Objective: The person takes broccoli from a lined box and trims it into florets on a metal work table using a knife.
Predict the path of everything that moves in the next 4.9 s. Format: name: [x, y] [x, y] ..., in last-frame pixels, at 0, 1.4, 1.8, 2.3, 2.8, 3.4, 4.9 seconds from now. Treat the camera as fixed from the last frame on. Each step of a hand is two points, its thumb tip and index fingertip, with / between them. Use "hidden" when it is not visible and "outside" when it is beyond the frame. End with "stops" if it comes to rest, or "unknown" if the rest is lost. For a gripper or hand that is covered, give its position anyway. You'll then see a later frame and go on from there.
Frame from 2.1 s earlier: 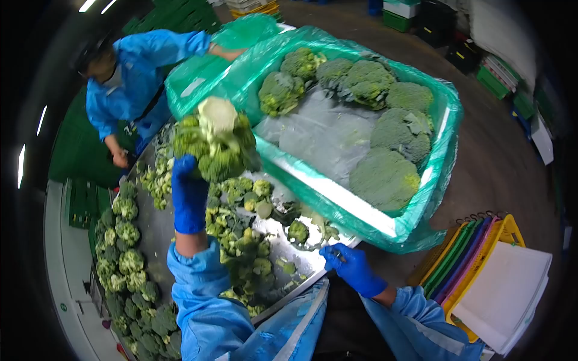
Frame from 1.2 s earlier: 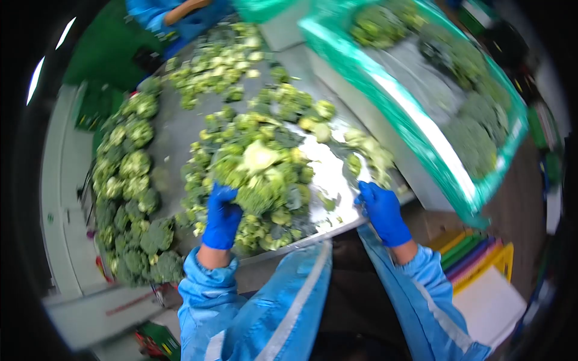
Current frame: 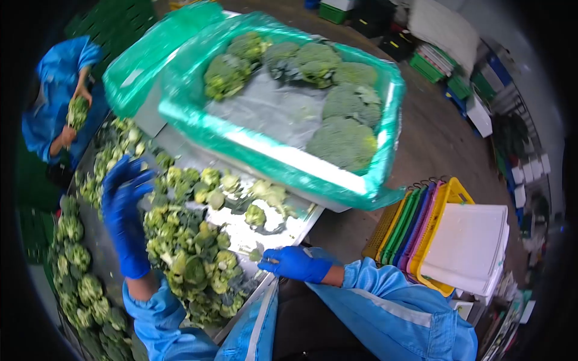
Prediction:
knife: [264, 259] [315, 236] [251, 231] [271, 223] [215, 272] [197, 279] hidden
broccoli head: [343, 144] [250, 71] [212, 236] [182, 259] [172, 288] [168, 308] hidden
left hand: [127, 182]/[128, 159] [205, 71]/[225, 57] [189, 258]/[185, 230] [166, 284]/[159, 257] [140, 306]/[143, 284] [146, 314]/[146, 299] [96, 303]/[97, 292]
right hand: [262, 268]/[266, 260] [312, 242]/[314, 240] [263, 241]/[263, 236] [274, 238]/[281, 235] [233, 279]/[236, 272] [203, 273]/[206, 268] [222, 290]/[226, 289]

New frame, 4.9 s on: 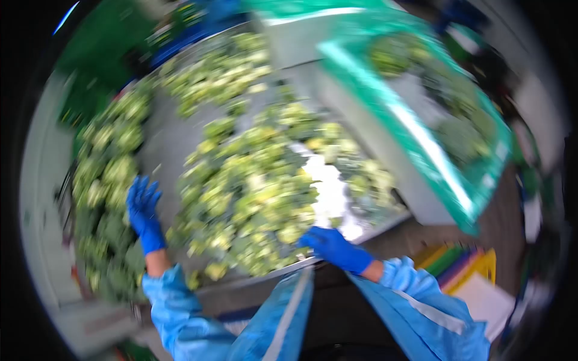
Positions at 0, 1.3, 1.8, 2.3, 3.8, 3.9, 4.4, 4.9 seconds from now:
knife: hidden [391, 208] [365, 193] [363, 208] [320, 214] [306, 211] [288, 199] [285, 212]
broccoli head: [459, 141] [324, 175] [321, 161] [343, 191] [275, 224] [262, 223] [240, 215] [244, 217]
left hand: [133, 189]/[140, 178] [290, 167]/[297, 154] [337, 181]/[293, 141] [360, 211]/[326, 175] [261, 220]/[256, 190] [249, 224]/[241, 198] [218, 222]/[216, 203] [253, 248]/[224, 196]
right hand: [305, 241]/[304, 241] [403, 220]/[402, 211] [372, 196]/[364, 196] [366, 212]/[358, 225] [343, 223]/[352, 215] [326, 219]/[338, 213] [299, 198]/[317, 223] [303, 222]/[316, 225]

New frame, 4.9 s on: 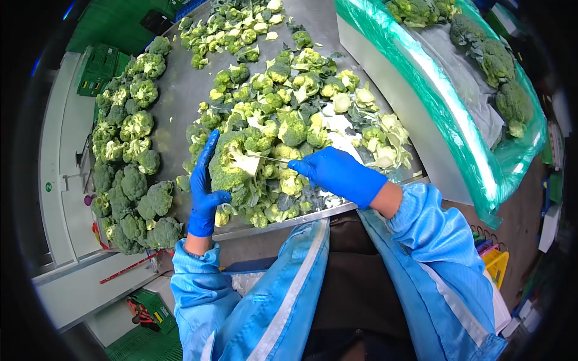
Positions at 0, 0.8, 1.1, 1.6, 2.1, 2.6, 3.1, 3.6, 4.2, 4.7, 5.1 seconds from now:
knife: [275, 160] [276, 151] [262, 170] [257, 165] [252, 145] [251, 150] [250, 117] [237, 116] [274, 171] [315, 190] [381, 182]
broccoli head: [235, 162] [231, 167] [227, 173] [224, 175] [227, 153] [228, 175] [233, 188] [137, 211] [125, 234] hidden hidden
left hand: [234, 195]/[214, 140] [185, 159]/[202, 147] [192, 153]/[205, 147] [213, 139]/[224, 139] [206, 139]/[218, 136] [214, 168]/[225, 158] [210, 188]/[218, 170] [125, 225]/[127, 213] [123, 223]/[120, 228] [169, 90]/[168, 74] [434, 10]/outside
right hand: [292, 172]/[312, 178] [281, 159]/[301, 166] [286, 183]/[305, 181] [277, 166]/[298, 155] [266, 146]/[291, 153] [246, 161]/[242, 135] [238, 139]/[238, 126] [249, 145]/[240, 127] [277, 194]/[273, 183] [313, 200]/[312, 182] [385, 198]/[385, 180]

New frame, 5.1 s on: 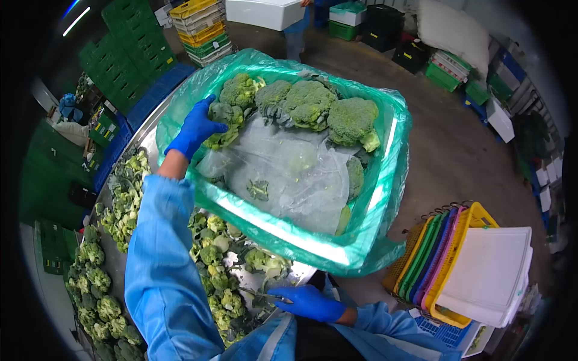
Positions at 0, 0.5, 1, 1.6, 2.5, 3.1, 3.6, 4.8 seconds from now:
knife: [266, 296] [292, 278] [213, 309] [237, 298] [266, 288] [274, 289] [276, 287] [191, 333]
broccoli head: [222, 124] [177, 138] [203, 301] [225, 307] [243, 276] [252, 282] [250, 288] [176, 325]
left hand: [223, 124]/[214, 96] [155, 152]/[158, 140] [179, 309]/[182, 303] [203, 318]/[207, 313] [234, 280]/[214, 270] [259, 296]/[234, 285] [257, 298]/[231, 290] [164, 335]/[147, 316]
right hand: [276, 305]/[270, 292] [295, 284]/[291, 274] [231, 310]/[238, 298] [243, 301]/[250, 292] [268, 290]/[274, 293] [280, 300]/[286, 296] [289, 300]/[293, 298] [202, 330]/[211, 314]

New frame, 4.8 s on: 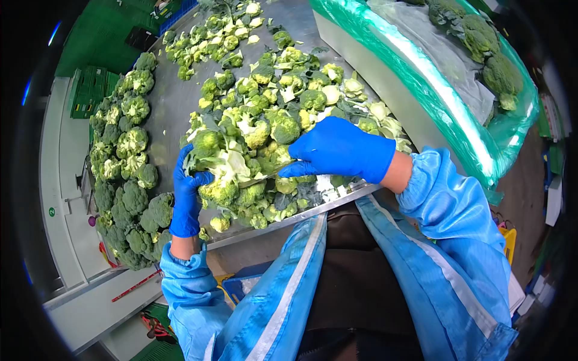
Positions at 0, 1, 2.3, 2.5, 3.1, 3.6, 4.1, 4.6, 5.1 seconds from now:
knife: [266, 178] [233, 123] [296, 164] [291, 142] [377, 162] [385, 169] [383, 173] [391, 178] [393, 180]
left hand: [206, 175]/[193, 143] [206, 182]/[203, 154] [291, 209]/[291, 180] [277, 183]/[278, 154] [346, 144]/[344, 121] [372, 101]/[365, 88] [346, 142]/[335, 127] [329, 66]/[319, 71] [326, 87]/[316, 78]
right hand: [290, 178]/[312, 159] [230, 144]/[240, 131] [292, 178]/[296, 168] [286, 154]/[287, 147] [373, 174]/[370, 170] [384, 179]/[383, 172] [384, 181]/[383, 175] [388, 186]/[387, 180] [390, 185]/[388, 179]

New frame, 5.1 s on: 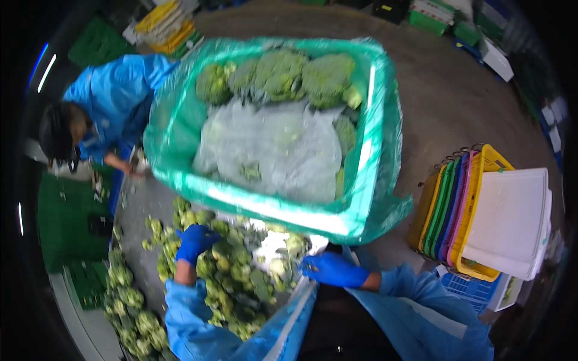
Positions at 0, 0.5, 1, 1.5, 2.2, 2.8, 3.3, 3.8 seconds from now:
knife: [305, 266] [309, 260] [312, 254] [229, 297] [271, 251] [237, 280] [231, 299] [234, 307]
broccoli head: [281, 75] [287, 66] [192, 152] [234, 288] [216, 280] [208, 276] [202, 323] outside
left hand: [217, 239]/[210, 234] [291, 87]/[299, 45] [166, 170]/[169, 141] [214, 299]/[217, 290] [213, 300]/[176, 272] [202, 296]/[171, 270] [207, 339]/[173, 319] outside
right hand: [303, 274]/[303, 267] [322, 250]/[314, 254] [311, 261]/[309, 253] [247, 296]/[247, 284] [271, 259]/[278, 258] [250, 280]/[259, 274] [240, 301]/[249, 294] [234, 313]/[247, 314]

